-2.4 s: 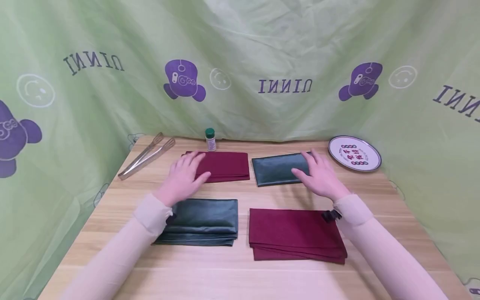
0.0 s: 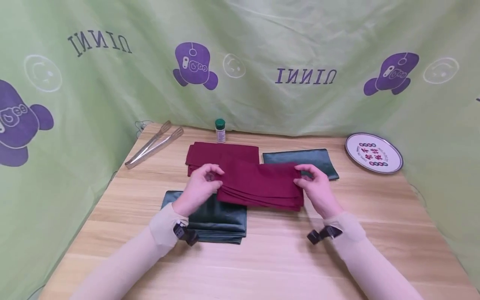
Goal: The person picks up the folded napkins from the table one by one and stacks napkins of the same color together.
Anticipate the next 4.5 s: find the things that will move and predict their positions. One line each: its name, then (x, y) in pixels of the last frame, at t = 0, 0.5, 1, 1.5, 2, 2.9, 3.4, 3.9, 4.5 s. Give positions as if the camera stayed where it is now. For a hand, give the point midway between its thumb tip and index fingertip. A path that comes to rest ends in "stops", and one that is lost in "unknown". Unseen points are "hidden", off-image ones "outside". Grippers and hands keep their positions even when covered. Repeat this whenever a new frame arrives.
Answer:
folded burgundy napkin: (260, 184) (232, 161) (223, 156) stops
folded green satin napkin: (205, 217) (205, 217) (205, 217) (205, 217) (205, 217) (204, 215) (204, 214) (203, 218) (238, 201)
left hand: (222, 179) (196, 158) (189, 153) (182, 160) (167, 182) (173, 209) (170, 207) (167, 211) (203, 193)
right hand: (296, 175) (265, 153) (253, 148) (263, 151) (259, 179) (238, 215) (239, 209) (240, 210) (273, 190)

